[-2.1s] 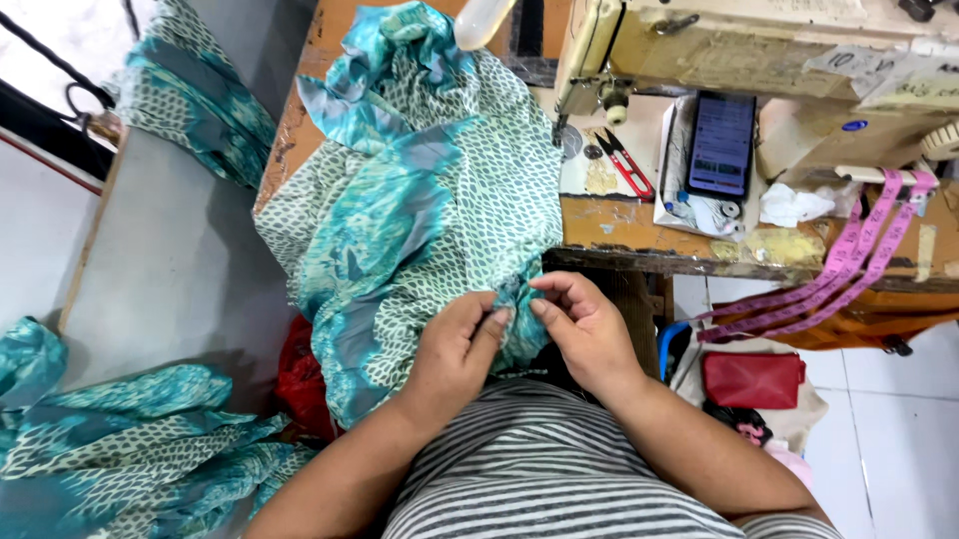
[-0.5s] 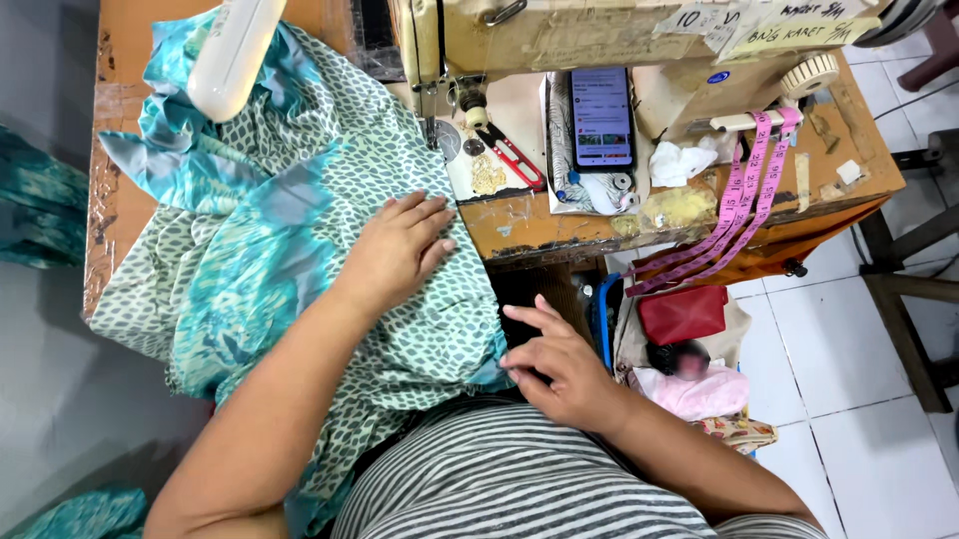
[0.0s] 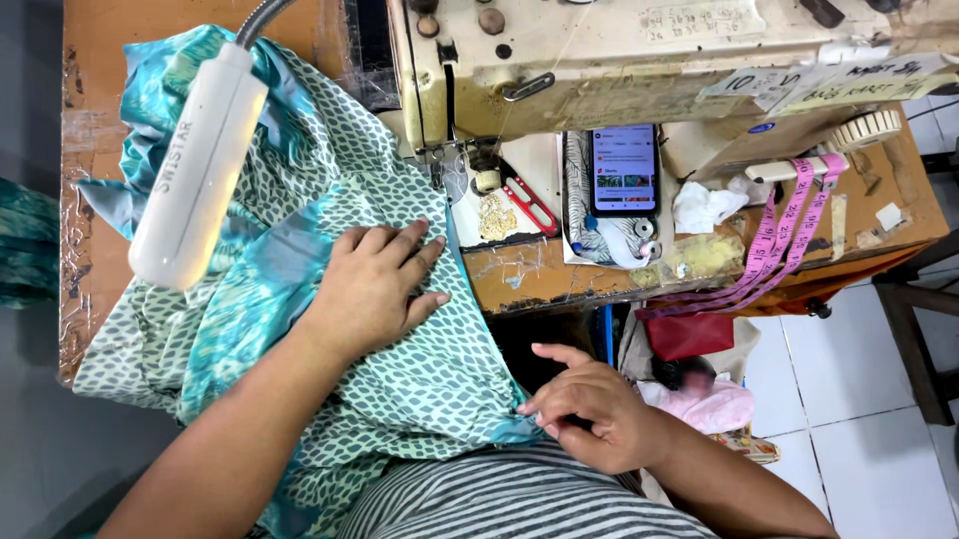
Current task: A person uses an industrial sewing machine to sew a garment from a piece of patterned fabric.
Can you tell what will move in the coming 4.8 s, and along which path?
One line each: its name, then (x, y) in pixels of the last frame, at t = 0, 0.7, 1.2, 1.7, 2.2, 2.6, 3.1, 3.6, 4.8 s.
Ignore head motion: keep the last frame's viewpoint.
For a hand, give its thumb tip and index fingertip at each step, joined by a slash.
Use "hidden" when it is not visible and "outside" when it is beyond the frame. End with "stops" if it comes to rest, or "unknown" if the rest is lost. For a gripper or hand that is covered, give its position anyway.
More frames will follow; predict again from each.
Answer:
teal and green patterned fabric garment: (300, 262) (314, 229) (318, 218) (319, 227) (315, 229) (298, 213) (306, 228) (311, 222) (313, 206)
left hand: (447, 300)/(441, 239) (459, 286)/(463, 231) (453, 267)/(460, 212) (457, 307)/(467, 254) (451, 291)/(465, 238) (432, 257)/(448, 213) (455, 305)/(457, 258) (446, 284)/(453, 242) (386, 292)/(339, 233)
right hand: (545, 420)/(541, 425) (531, 399)/(531, 398) (523, 377)/(515, 374) (513, 377)/(511, 370) (503, 373)/(502, 368) (494, 347)/(488, 340) (490, 329)/(484, 325) (493, 318)/(486, 316) (473, 291)/(471, 282)

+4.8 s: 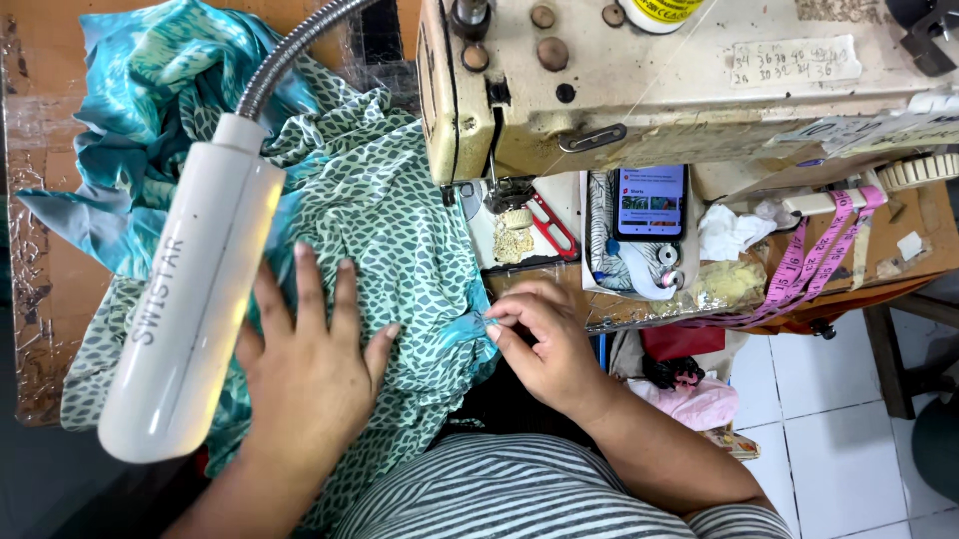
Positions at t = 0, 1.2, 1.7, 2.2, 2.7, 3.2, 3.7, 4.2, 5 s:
teal and green patterned fabric garment: (315, 232) (320, 246) (348, 233) (361, 217) (237, 217) (329, 200) (291, 251) (294, 258) (292, 259)
left hand: (396, 328)/(343, 260) (457, 361)/(462, 321) (449, 366)/(461, 320) (447, 364)/(467, 312) (442, 325)/(463, 276) (437, 303)/(458, 254) (432, 323)/(436, 291) (472, 320)/(465, 305) (473, 336)/(465, 290)
right hand: (491, 328)/(489, 318) (490, 310)/(469, 289) (488, 290)/(456, 263) (490, 281)/(459, 255) (485, 252)/(459, 219) (486, 243)/(464, 207) (471, 362)/(461, 319) (469, 354)/(473, 328) (474, 353)/(473, 332)

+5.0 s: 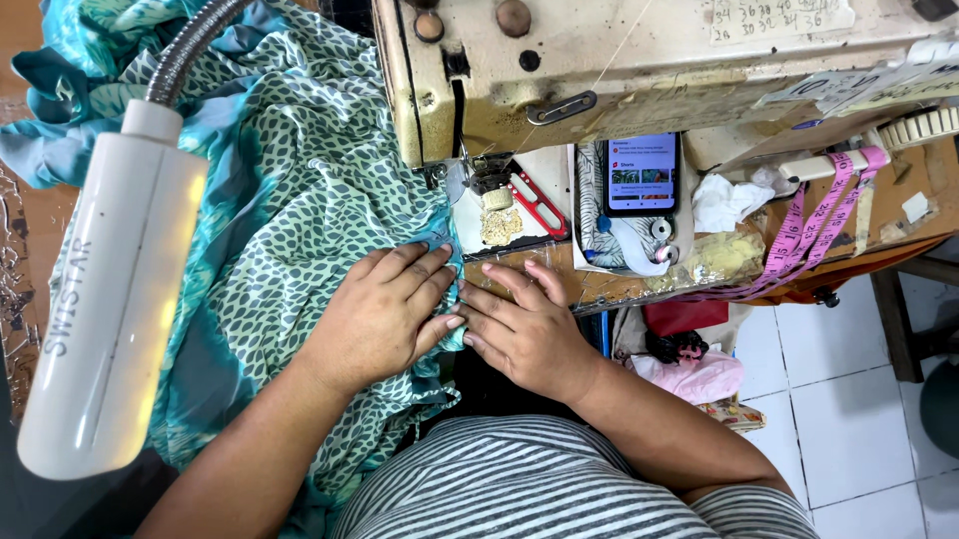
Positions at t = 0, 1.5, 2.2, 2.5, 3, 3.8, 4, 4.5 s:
teal and green patterned fabric garment: (270, 247) (298, 231) (317, 218) (320, 209) (223, 234) (214, 231) stops
left hand: (460, 317)/(451, 271) (443, 316)/(445, 269) (440, 317)/(444, 269) (441, 317)/(445, 266) (443, 322)/(451, 267) (441, 307)/(445, 255) (438, 297)/(444, 247) (432, 282)/(440, 228)
right hand: (463, 334)/(462, 313) (444, 222)/(447, 214) (455, 244)/(445, 230) (455, 239)/(447, 228) (447, 215)/(444, 210) (454, 228)/(439, 209) (459, 220)/(439, 200) (469, 214)/(441, 194)

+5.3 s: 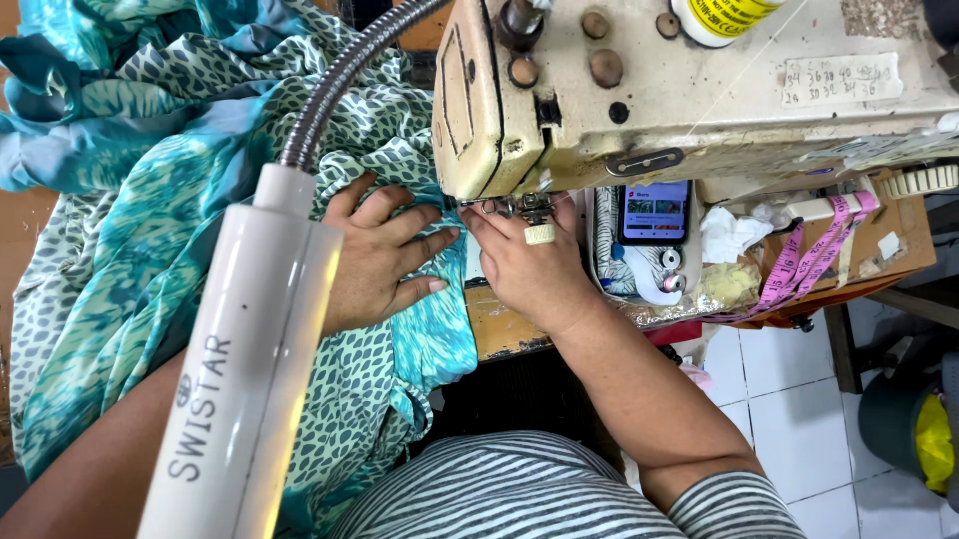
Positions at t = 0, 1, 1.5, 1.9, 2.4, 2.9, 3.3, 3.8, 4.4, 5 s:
teal and green patterned fabric garment: (210, 240) (187, 308) (273, 271) (298, 289) (295, 280) (310, 261) (309, 258) (358, 274) (310, 296) (301, 285)
left hand: (449, 288)/(451, 234) (407, 299)/(402, 232) (286, 317)/(221, 264) (232, 200)/(145, 121) (231, 366)/(150, 323) (310, 315)/(240, 245) (392, 315)/(352, 251) (379, 307)/(328, 226) (211, 365)/(250, 383) (326, 351)/(283, 325)
right hand: (487, 244)/(465, 215) (516, 283)/(479, 253) (427, 391)/(444, 391) (501, 455)/(494, 425) (490, 484)/(472, 446) (522, 478)/(497, 449) (558, 414)/(589, 403) (510, 513)/(490, 468) (520, 493)/(492, 410) (546, 489)/(546, 473)

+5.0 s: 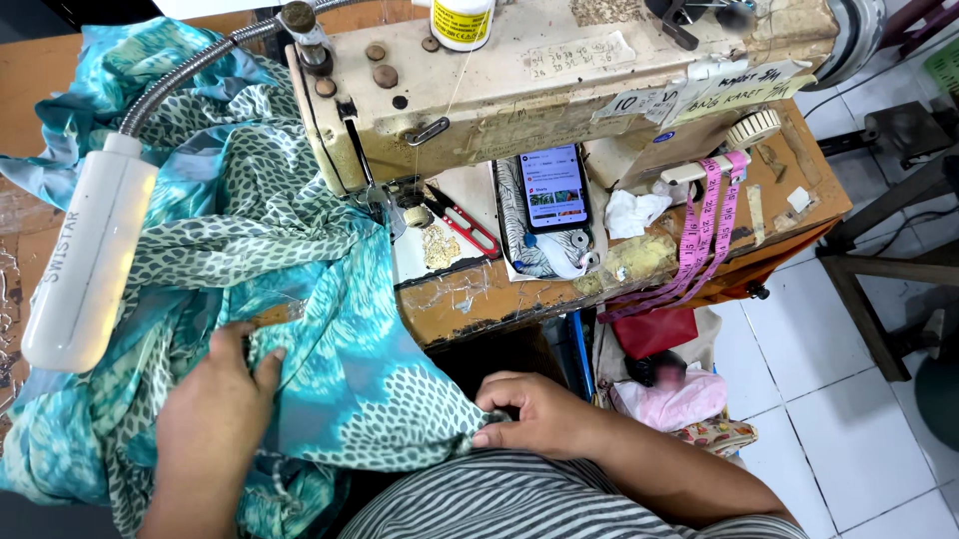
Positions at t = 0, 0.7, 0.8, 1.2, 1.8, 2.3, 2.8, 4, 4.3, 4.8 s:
teal and green patterned fabric garment: (240, 284) (230, 295) (227, 298) (231, 296) (232, 300) (240, 315) (226, 337) (222, 355) (217, 354) (211, 333)
left hand: (273, 345)/(240, 331) (148, 332)/(144, 325) (142, 342)/(129, 317) (133, 332)/(101, 316) (88, 354)/(81, 345) (353, 501)/(349, 493) (380, 454)/(363, 443) (433, 457)/(423, 442) (360, 501)/(363, 483) (201, 438)/(193, 416)
right hand: (475, 443)/(479, 433) (476, 443)/(474, 441) (473, 445)/(472, 444) (469, 446)/(471, 445) (467, 449)/(470, 451) (465, 423)/(456, 429) (458, 427)/(447, 414) (461, 452)/(422, 375) (438, 416)/(410, 409) (332, 512)/(343, 480)

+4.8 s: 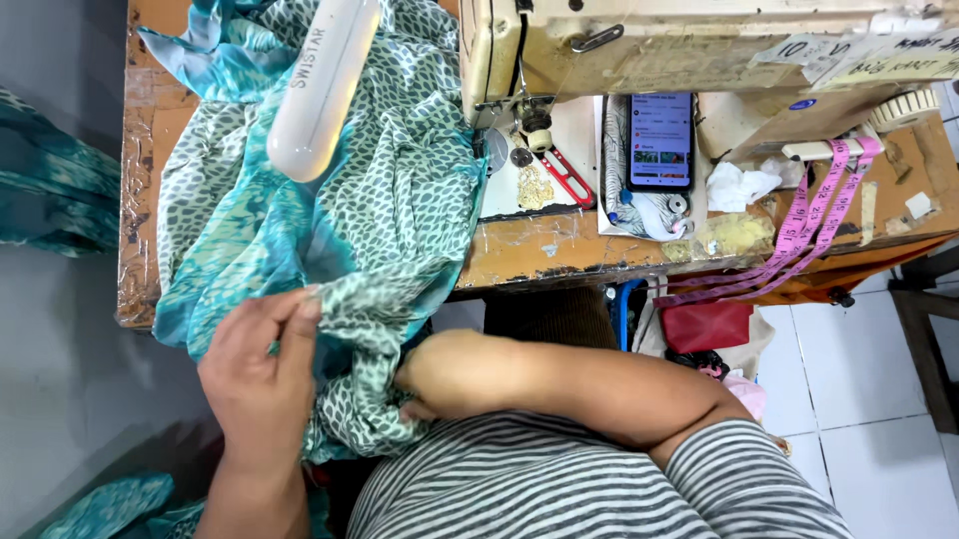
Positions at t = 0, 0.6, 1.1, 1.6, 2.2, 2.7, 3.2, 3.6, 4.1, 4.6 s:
teal and green patterned fabric garment: (322, 225) (298, 218) (304, 219) (324, 219) (344, 213) (354, 202) (356, 198) (351, 197) (352, 198) (348, 206)
left hand: (314, 313)/(306, 293) (277, 277)/(288, 280) (337, 295)/(332, 300) (461, 407)/(460, 407) (486, 249)/(480, 238) (489, 218)/(489, 208) (456, 212)/(467, 192) (443, 241)/(461, 218) (507, 247)/(500, 217) (500, 251)/(498, 210)
right hand: (399, 415)/(408, 392) (371, 283)/(356, 251) (420, 301)/(416, 291) (490, 346)/(479, 336) (542, 336)/(535, 334) (547, 338)/(539, 339) (561, 335)/(555, 338) stops

